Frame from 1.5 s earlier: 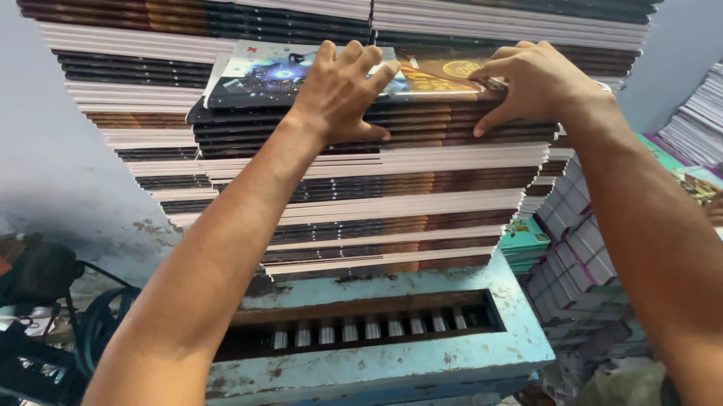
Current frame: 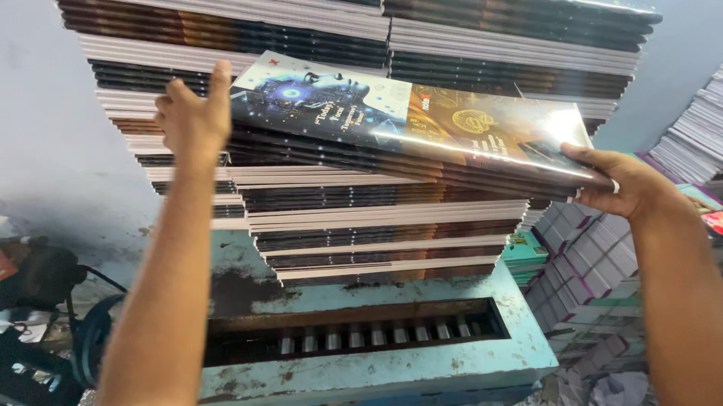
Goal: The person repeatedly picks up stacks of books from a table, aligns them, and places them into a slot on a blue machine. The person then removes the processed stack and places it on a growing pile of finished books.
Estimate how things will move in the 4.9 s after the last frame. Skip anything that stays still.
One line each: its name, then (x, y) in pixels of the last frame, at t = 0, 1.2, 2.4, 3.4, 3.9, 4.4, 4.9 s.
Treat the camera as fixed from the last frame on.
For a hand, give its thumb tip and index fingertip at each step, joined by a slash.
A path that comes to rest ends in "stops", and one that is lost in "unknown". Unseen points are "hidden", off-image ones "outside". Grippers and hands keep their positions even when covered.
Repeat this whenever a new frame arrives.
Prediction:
first bundle of glossy notebooks: (407, 130) (398, 264) (406, 308) (346, 324) (350, 320) (355, 326) (348, 323)
left hand: (224, 64)/(176, 83) (261, 303)/(248, 275) (348, 324)/(341, 293) (295, 337)/(292, 312) (315, 330)/(315, 305) (332, 335)/(325, 284) (325, 330)/(320, 314)
right hand: (570, 143)/(563, 160) (517, 274)/(523, 257) (516, 309)/(516, 296) (446, 331)/(435, 279) (458, 323)/(458, 286) (466, 328)/(469, 298) (479, 324)/(469, 282)

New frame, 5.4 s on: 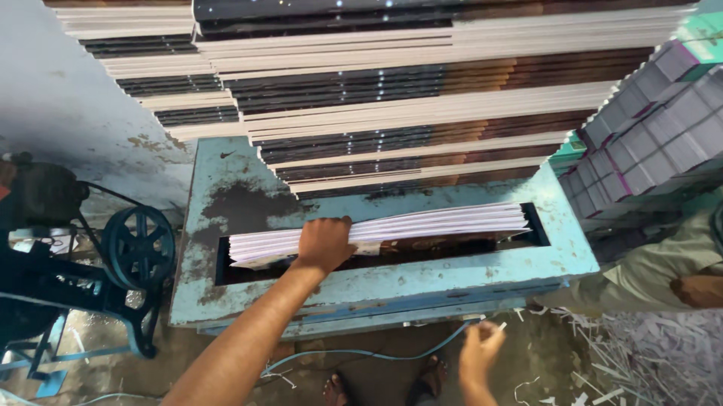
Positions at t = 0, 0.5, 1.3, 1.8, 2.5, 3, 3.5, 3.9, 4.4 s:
left hand: (352, 248)/(343, 232) (351, 248)/(343, 232) (347, 249)/(341, 234) (348, 249)/(342, 234) (345, 246)/(341, 232) (365, 254)/(346, 194) (367, 248)/(348, 196) (370, 248)/(346, 232) (369, 248)/(346, 231)
right hand: (472, 322)/(483, 321) (434, 319)/(414, 327) (425, 329)/(416, 322) (386, 326)/(374, 319) (388, 251)/(395, 219) stops

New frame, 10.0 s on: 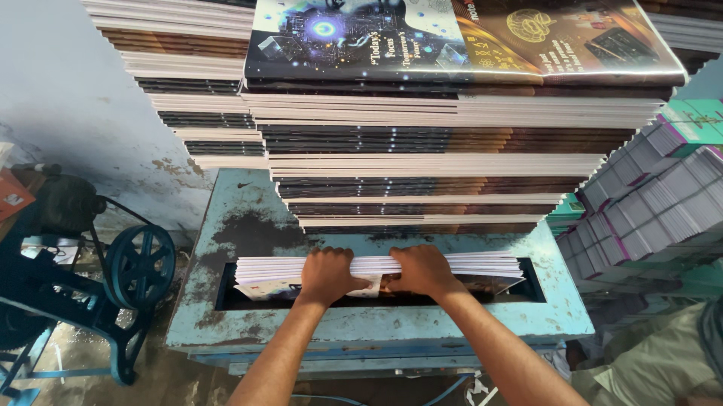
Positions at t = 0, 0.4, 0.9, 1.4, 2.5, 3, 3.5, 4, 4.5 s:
first bundle of glossy notebooks: (378, 274) (379, 274) (379, 274) (380, 274) (380, 275) (379, 275) (385, 277) (484, 270) (524, 301)
left hand: (370, 287)/(346, 269) (370, 287)/(346, 270) (370, 287)/(347, 270) (370, 286)/(347, 269) (371, 286)/(348, 269) (357, 291)/(351, 251) (345, 287)/(330, 264) (415, 270)/(396, 255) (481, 297)/(476, 283)
right hand: (389, 285)/(398, 265) (389, 287)/(398, 265) (389, 286)/(397, 264) (390, 287)/(397, 265) (390, 287)/(398, 264) (390, 291)/(396, 264) (396, 290)/(401, 261) (490, 283)/(499, 249) (561, 309)/(561, 274)

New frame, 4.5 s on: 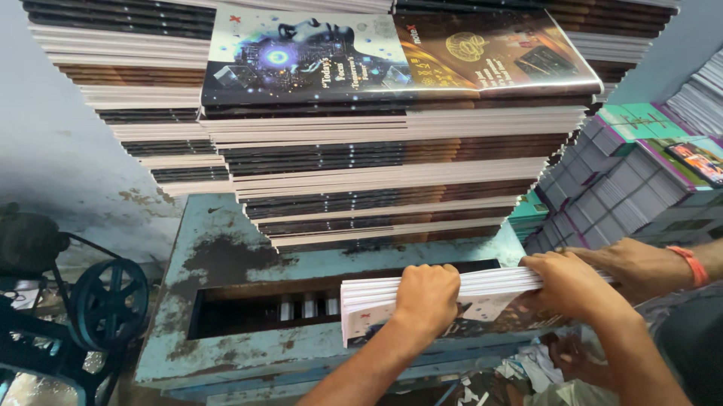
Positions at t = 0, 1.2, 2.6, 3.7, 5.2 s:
first bundle of glossy notebooks: (486, 299) (553, 300) hidden hidden hidden
second bundle of glossy notebooks: (403, 60) (399, 67) (199, 157) (440, 103) (402, 38)
left hand: (450, 300)/(445, 287) (447, 264)/(425, 223) (155, 139)/(120, 93) (309, 71)/(327, 40) (430, 24)/(450, 7)
right hand: (525, 304)/(523, 271) (416, 111)/(382, 60) (300, 142)/(272, 112) (388, 71)/(394, 38) (425, 124)/(433, 100)

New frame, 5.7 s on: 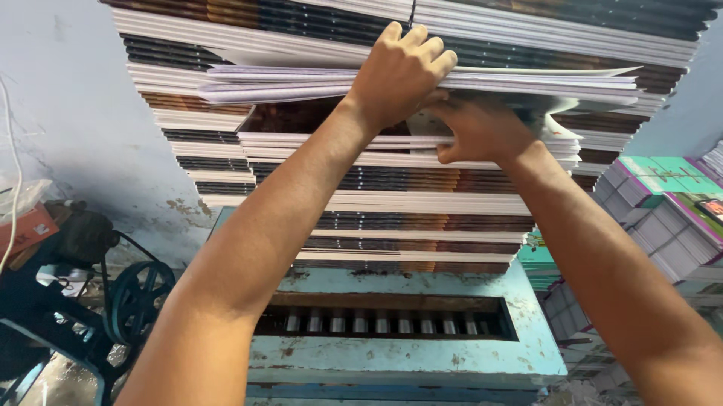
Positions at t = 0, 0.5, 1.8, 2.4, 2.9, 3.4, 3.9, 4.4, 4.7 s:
second bundle of glossy notebooks: (420, 86) (416, 99) (404, 115) (408, 135) (426, 159) (449, 267) (523, 293) (442, 294) (435, 292)
left hand: (443, 98)/(444, 63) (424, 103)/(473, 79) (405, 151)/(429, 136) (415, 173)/(435, 150) (335, 173)/(344, 156) (376, 290)/(381, 268) (420, 306)/(422, 283) (375, 312)/(376, 285) (370, 312)/(368, 284)
right hand: (439, 152)/(420, 107) (441, 146)/(439, 141) (453, 187)/(459, 163) (508, 174)/(495, 134) (547, 202)/(537, 171) (619, 291)/(605, 239) (594, 308)/(567, 259) (499, 301)/(481, 267) (491, 300)/(474, 268)

